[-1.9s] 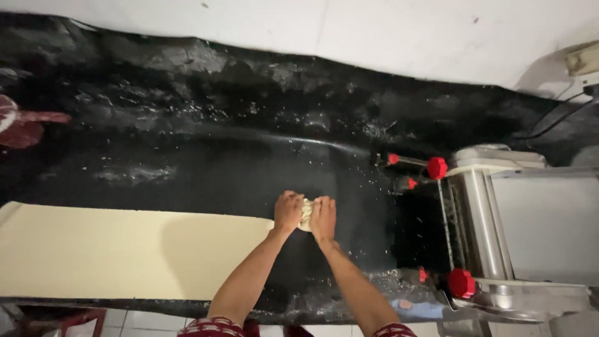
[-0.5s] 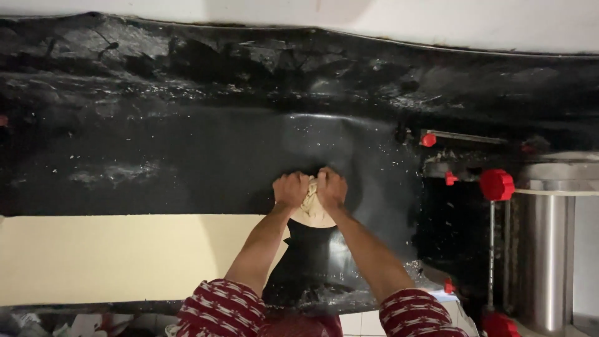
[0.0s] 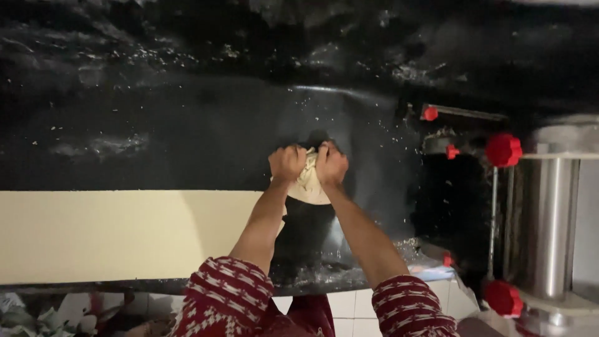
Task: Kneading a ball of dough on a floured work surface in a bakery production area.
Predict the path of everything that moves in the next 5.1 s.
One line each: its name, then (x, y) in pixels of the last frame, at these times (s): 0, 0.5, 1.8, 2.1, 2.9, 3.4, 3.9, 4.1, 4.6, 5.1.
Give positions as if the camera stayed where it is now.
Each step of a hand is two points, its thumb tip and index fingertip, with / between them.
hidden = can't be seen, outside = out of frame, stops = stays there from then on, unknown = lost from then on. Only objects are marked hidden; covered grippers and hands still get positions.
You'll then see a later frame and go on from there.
ball of dough: (310, 176) (307, 177) (310, 168) (321, 169) (316, 167) (314, 170) (304, 194) (307, 204) (302, 191) (304, 171)
left hand: (299, 147)/(295, 156) (301, 154)/(293, 157) (288, 154)/(296, 146) (310, 143)/(306, 147) (299, 140)/(299, 149) (296, 140)/(296, 142) (301, 168)/(303, 167) (313, 174)/(305, 174) (289, 172)/(291, 174) (292, 140)/(292, 156)
right hand: (324, 145)/(324, 144) (306, 161)/(315, 157) (331, 140)/(326, 143) (334, 139)/(330, 143) (334, 138)/(331, 141) (334, 140)/(330, 145) (316, 191)/(315, 192) (315, 197)/(314, 196) (297, 168)/(305, 166) (303, 124)/(305, 130)

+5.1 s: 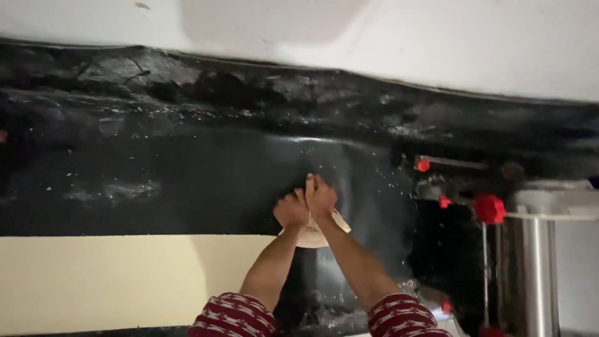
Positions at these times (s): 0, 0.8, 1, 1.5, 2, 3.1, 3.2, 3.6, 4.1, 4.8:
ball of dough: (311, 220) (309, 220) (311, 221) (314, 247) (319, 256) (323, 254) (331, 263) (327, 274) (337, 275) (337, 275)
long flat dough sheet: (131, 283) (131, 283) (131, 283) (131, 283) (131, 283) (131, 283) (131, 283) (131, 283) (131, 283) (144, 273)
left hand: (299, 190)/(298, 204) (291, 188)/(293, 202) (295, 188)/(296, 200) (303, 230)/(302, 228) (307, 242)/(304, 248) (300, 245)/(303, 248) (311, 257)/(310, 258) (279, 274)/(280, 263) (65, 279)/(16, 283) outside
right hand: (310, 176)/(312, 181) (309, 166)/(311, 174) (300, 184)/(307, 182) (310, 252)/(316, 247) (327, 243)/(329, 235) (336, 234)/(332, 232) (343, 241)/(340, 239) (346, 254)/(344, 248) (270, 291)/(286, 273) (278, 273)/(288, 268)

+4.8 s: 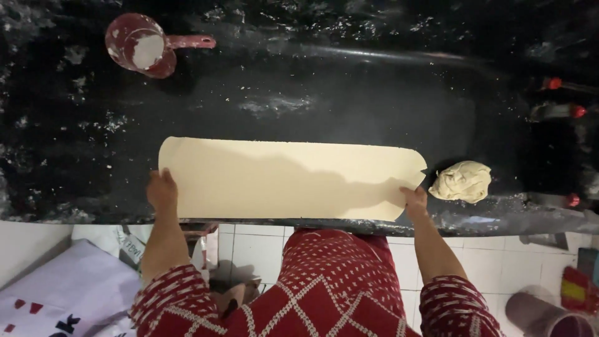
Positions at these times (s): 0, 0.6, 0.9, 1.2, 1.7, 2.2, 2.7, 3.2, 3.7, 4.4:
ball of dough: (461, 182) (461, 182) (461, 182) (461, 182) (462, 175) (448, 166) (426, 153) (439, 153) (421, 144) (412, 143)
long flat dough sheet: (290, 180) (222, 169) (206, 165) stops
left hand: (164, 167)/(158, 174) (82, 147)/(69, 164) (127, 158)/(113, 152) (255, 157)/(252, 150) (411, 195)/(400, 181) (466, 157)/(432, 158) (446, 127)/(420, 132) (429, 130)/(420, 133) (422, 129)/(419, 131) (409, 125)/(403, 128)
right hand: (399, 186)/(406, 183) (349, 189)/(349, 187) (325, 179)/(324, 171) (391, 188)/(387, 179) (500, 168)/(491, 175) (458, 152)/(462, 146) (433, 161)/(439, 144) (465, 164)/(463, 138) (429, 128)/(435, 125) (418, 124)/(429, 118)

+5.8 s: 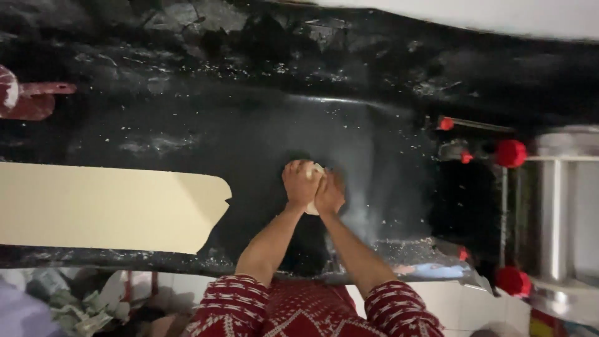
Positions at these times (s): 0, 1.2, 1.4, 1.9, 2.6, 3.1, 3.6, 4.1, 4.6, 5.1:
ball of dough: (314, 188) (314, 188) (317, 187) (315, 181) (313, 181) (311, 178) (310, 176) (312, 179) stops
left hand: (316, 170)/(312, 163) (301, 182)/(294, 178) (313, 179)/(313, 167) (308, 162)/(303, 165) (299, 155)/(297, 165) (311, 184)/(304, 166) (306, 174)/(299, 161) (294, 161)/(293, 168) (303, 187)/(291, 174) (312, 165)/(304, 156)
right hand: (324, 176)/(326, 168) (317, 180)/(328, 162) (316, 174)/(327, 160) (324, 160)/(324, 157) (329, 146)/(328, 153) (310, 167)/(321, 153) (314, 156)/(320, 150) (320, 146)/(323, 150) (311, 176)/(322, 161) (316, 163)/(318, 154)

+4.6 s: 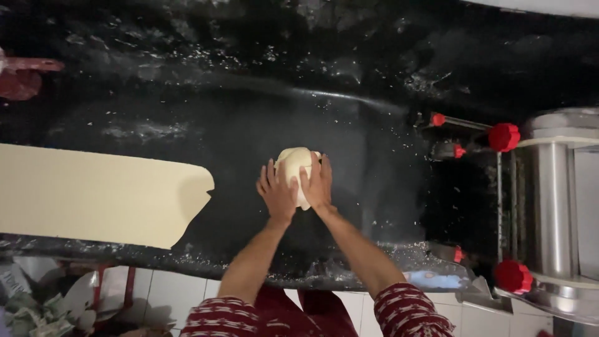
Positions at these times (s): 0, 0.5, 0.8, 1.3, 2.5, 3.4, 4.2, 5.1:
ball of dough: (297, 174) (301, 175) (302, 174) (304, 176) (302, 178) (303, 181) stops
left hand: (293, 177)/(281, 163) (305, 158)/(297, 149) (302, 153)/(295, 152) (295, 153)/(289, 154) (295, 154)/(289, 157) (285, 167)/(284, 161) (289, 161)/(288, 166) (297, 172)/(291, 160)
right hand: (302, 167)/(314, 151) (309, 155)/(311, 147) (310, 153)/(311, 147) (309, 153)/(308, 147) (317, 159)/(317, 166) (315, 165)/(325, 156) (324, 151)/(325, 156) (313, 164)/(326, 157)

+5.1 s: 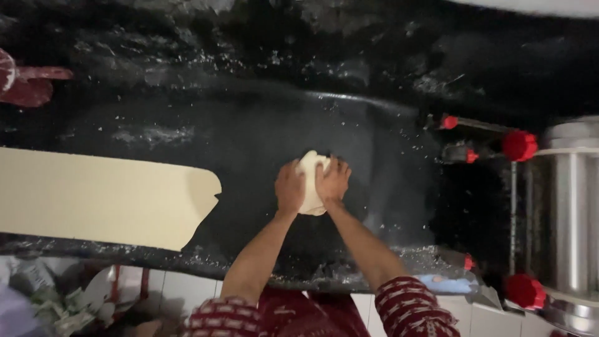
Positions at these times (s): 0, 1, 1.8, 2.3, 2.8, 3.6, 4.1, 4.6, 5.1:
ball of dough: (312, 183) (310, 182) (309, 182) (306, 185) (309, 184) (310, 194) stops
left hand: (302, 172)/(296, 160) (294, 166)/(297, 165) (292, 159)/(291, 166) (293, 161)/(292, 168) (300, 159)/(300, 166) (310, 165)/(304, 168) (308, 166)/(303, 170) (306, 166)/(302, 169) (303, 163)/(301, 169)
right hand: (318, 164)/(332, 156) (321, 163)/(331, 160) (304, 175)/(326, 166) (302, 184)/(322, 175) (311, 184)/(329, 178) (312, 198)/(325, 197) (313, 205)/(324, 209) (316, 208)/(326, 217) (316, 216)/(326, 221)

